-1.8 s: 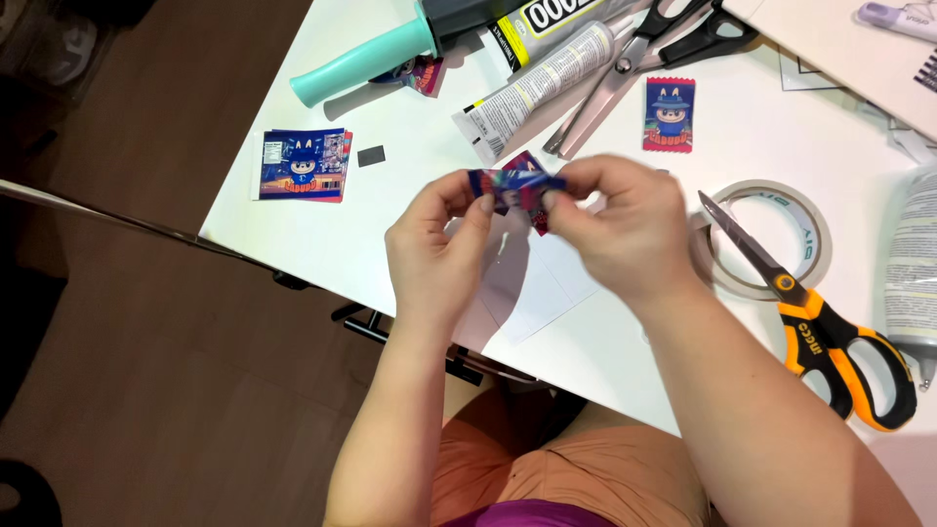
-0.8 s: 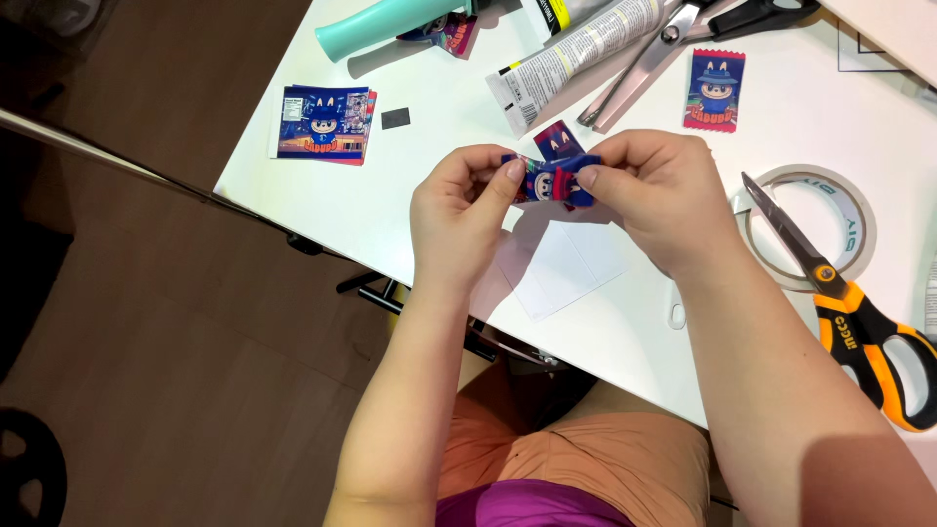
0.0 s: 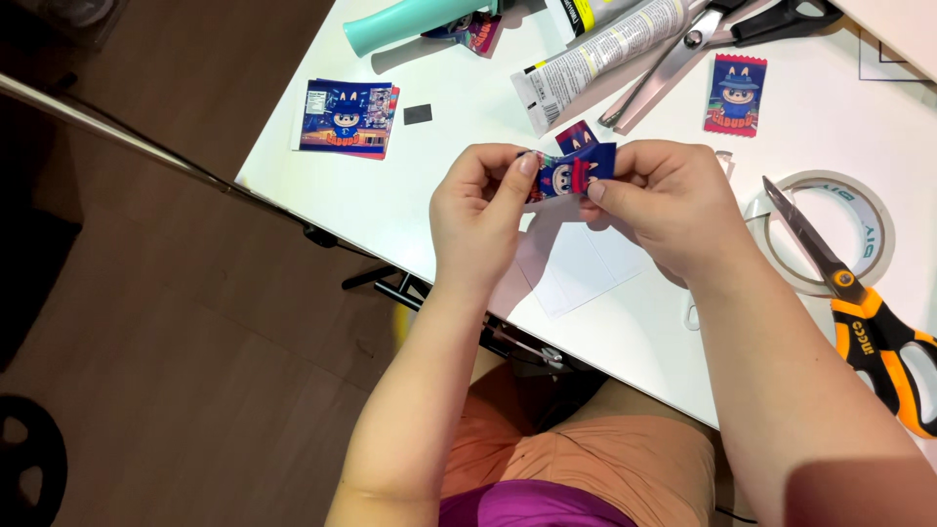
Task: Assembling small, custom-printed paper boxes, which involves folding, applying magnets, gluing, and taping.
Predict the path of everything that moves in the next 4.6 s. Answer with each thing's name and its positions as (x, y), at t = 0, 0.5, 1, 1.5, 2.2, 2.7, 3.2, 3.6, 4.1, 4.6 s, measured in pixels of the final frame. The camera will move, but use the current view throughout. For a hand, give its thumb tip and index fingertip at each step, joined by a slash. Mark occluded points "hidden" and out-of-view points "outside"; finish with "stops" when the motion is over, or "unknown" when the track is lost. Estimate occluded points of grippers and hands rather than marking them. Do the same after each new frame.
blue printed paper packet with red-hatted character: (570, 176) (583, 152) (586, 152) (590, 148) (587, 171) (590, 177) (591, 200) (592, 209) (569, 190) (605, 205)
left hand: (527, 157)/(531, 158) (543, 160)/(546, 179) (551, 167)/(545, 196) (548, 169)/(548, 187) (550, 169)/(555, 162) (553, 179)/(556, 172) (553, 174)/(559, 190) (554, 181)/(561, 195) (522, 159)/(532, 163) (580, 218)/(577, 189)
right hand: (590, 193)/(583, 185) (602, 181)/(598, 184) (610, 184)/(606, 185) (619, 177)/(613, 181) (608, 192)/(597, 192) (612, 185)/(606, 180) (628, 186)/(604, 194) (630, 174)/(606, 191) (581, 204)/(579, 193) (590, 196)/(605, 190)

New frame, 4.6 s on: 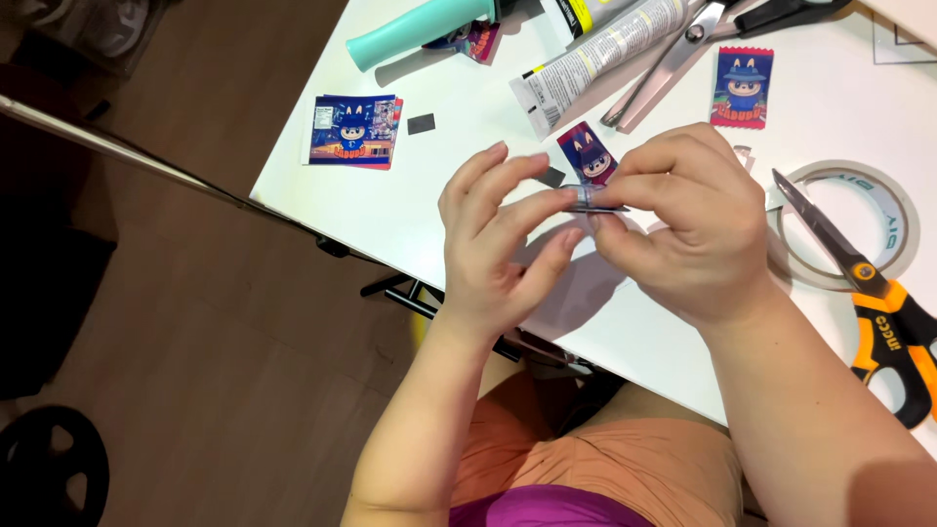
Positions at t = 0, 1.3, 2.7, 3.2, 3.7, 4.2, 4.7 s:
blue printed paper packet with red-hatted character: (596, 209) (595, 230) (560, 197) (553, 198) (552, 201) (444, 176) (476, 95)
left hand: (571, 224)/(567, 195) (566, 208)/(563, 226) (494, 198)/(497, 194) (514, 227)/(496, 214) (515, 238)/(485, 199) (402, 196)/(402, 174) (434, 98)/(438, 92)
right hand: (582, 200)/(595, 195) (589, 221)/(601, 229) (569, 249)/(571, 160) (576, 228)/(596, 132) (579, 225)/(607, 155) (583, 202)/(615, 117) (579, 203)/(598, 139)

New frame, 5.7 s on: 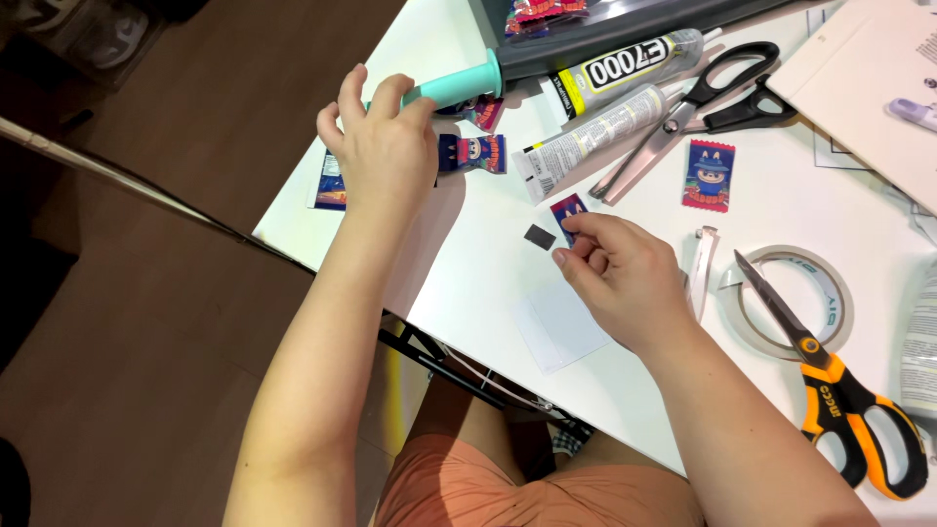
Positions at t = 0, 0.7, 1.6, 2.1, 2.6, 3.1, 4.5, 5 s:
maroon and purple printed paper packet: (572, 218) (572, 218) (572, 218) (575, 231) (613, 212) (609, 223) stops
roll of white double-sided tape: (791, 300) (791, 300) (791, 300) (791, 300) (791, 300) (791, 300) (791, 300) (769, 294)
orange and black scissors: (823, 370) (823, 370) (823, 370) (823, 370) (823, 370) (823, 370) (767, 427) (768, 450)
left hand: (411, 124)/(427, 112) (490, 150)/(490, 146) (508, 246)/(484, 260) (549, 291)/(526, 292) (487, 231)/(494, 213) (477, 252)/(486, 239) (486, 290)/(483, 271) (481, 295)/(483, 272)
right hand: (564, 258)/(566, 230) (758, 173)/(756, 164) (686, 199)/(683, 216) (605, 221)/(613, 237) (617, 227)/(622, 193) (700, 219)/(702, 224) (730, 395)/(753, 374) (767, 357)/(768, 338)

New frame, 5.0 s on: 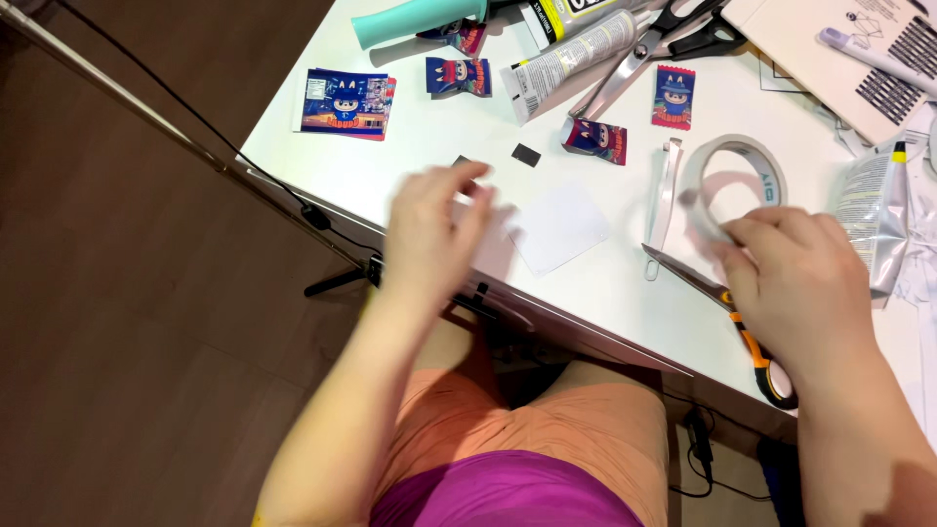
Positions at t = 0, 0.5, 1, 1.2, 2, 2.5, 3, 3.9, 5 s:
small black rectangular magnet: (464, 162) (464, 162) (464, 162) (464, 162) (463, 173) (572, 217) (571, 225) (573, 222) (572, 240)
roll of white double-sided tape: (735, 190) (627, 239) (709, 292) (722, 250) (697, 200) (699, 213) (701, 216) (704, 229) (698, 232)
left hand: (490, 192)/(489, 173) (601, 272)/(566, 223) (609, 289)/(619, 282) (580, 274)/(594, 260) (462, 177)/(454, 179) (558, 228)/(569, 207) (556, 235)/(568, 212) (570, 243)/(568, 220) (594, 243)/(580, 233)
right hand: (733, 247)/(733, 231) (646, 330)/(674, 301) (623, 323)/(614, 277) (620, 271)/(641, 244) (590, 215)/(629, 181) (590, 223)/(639, 189) (589, 228)/(634, 191) (589, 225)/(634, 198) (587, 228)/(635, 206)

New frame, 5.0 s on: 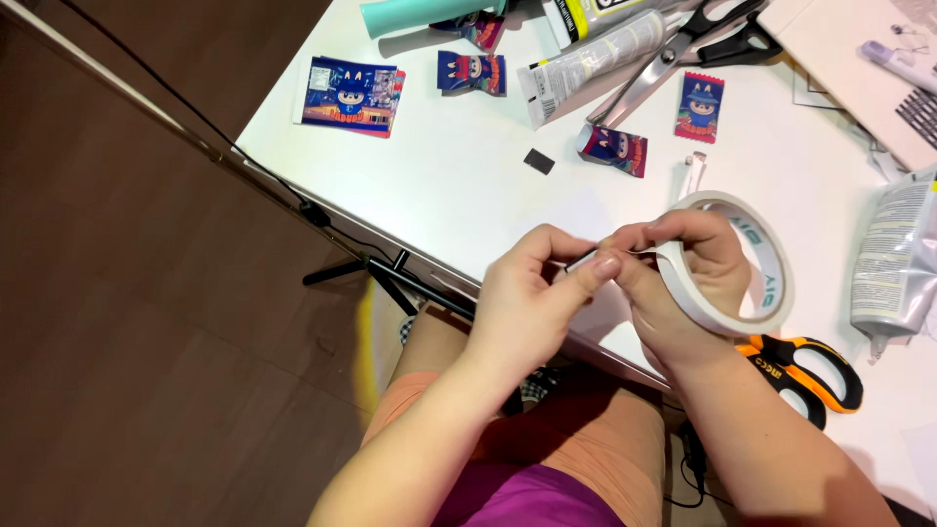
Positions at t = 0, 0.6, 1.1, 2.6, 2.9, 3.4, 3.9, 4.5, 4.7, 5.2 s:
small black rectangular magnet: (583, 259) (643, 310) (686, 326) (658, 308) (663, 310) (659, 311) (658, 315) (656, 315) (657, 309) (650, 341)
roll of white double-sided tape: (723, 265) (780, 310) (813, 266) (780, 263) stops
orange and black scissors: (756, 347) (756, 347) (756, 347) (722, 432) (719, 424) (708, 418) (705, 416) (703, 417) (736, 404) (776, 315)
left hand: (607, 266)/(592, 252) (632, 303)/(638, 307) (674, 325)/(682, 335) (645, 306)/(649, 310) (648, 310)/(651, 314) (648, 308)/(648, 314) (649, 309)/(649, 319) (651, 308)/(648, 319) (642, 304)/(648, 304) (643, 350)/(634, 338)
right hand: (600, 248)/(653, 229) (673, 290)/(685, 255) (747, 248)/(738, 309) (782, 524)/(709, 420) (749, 505)/(707, 406) (727, 500)/(707, 405) (717, 496)/(701, 400) (717, 497)/(699, 403) (734, 479)/(725, 389) (786, 381)/(781, 301)

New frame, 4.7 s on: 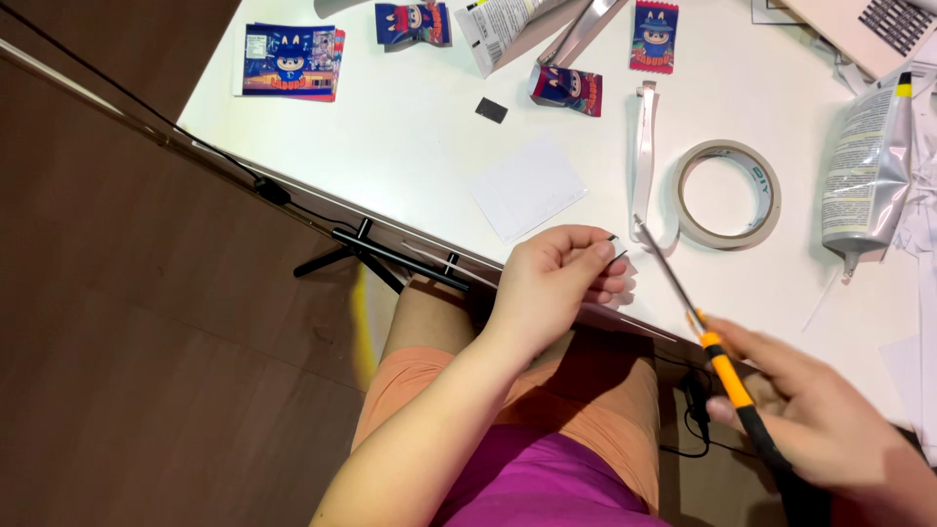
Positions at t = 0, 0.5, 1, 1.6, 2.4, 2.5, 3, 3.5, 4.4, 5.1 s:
small black rectangular magnet: (615, 247) (605, 277) (593, 303) (587, 325) (576, 277) (576, 277) (572, 277) (562, 266) (581, 193) (529, 212)
orange and black scissors: (709, 340) (742, 245) (740, 243) (740, 243) (740, 243) (740, 243) (740, 243) (740, 243) (740, 243) hidden
small white paper sheet: (527, 192) (527, 192) (527, 192) (527, 192) (527, 192) (527, 192) (527, 192) (527, 192) (522, 194) (539, 209)
left hand: (604, 247)/(612, 247) (605, 290)/(597, 281) (600, 307)/(600, 292) (566, 333)/(585, 336) (553, 298)/(559, 291) (545, 298)/(557, 301) (554, 296)/(556, 293) (536, 283)/(544, 280) (507, 225)/(486, 192) (488, 200)/(489, 187)
right hand: (714, 414)/(701, 328) (759, 312)/(749, 232) (607, 284)/(601, 324) (586, 308)/(619, 331) (580, 300)/(581, 294) (581, 300)/(581, 297) (589, 299)/(583, 293) (685, 223)/(674, 218) (604, 195)/(601, 193) (536, 199)/(534, 207)

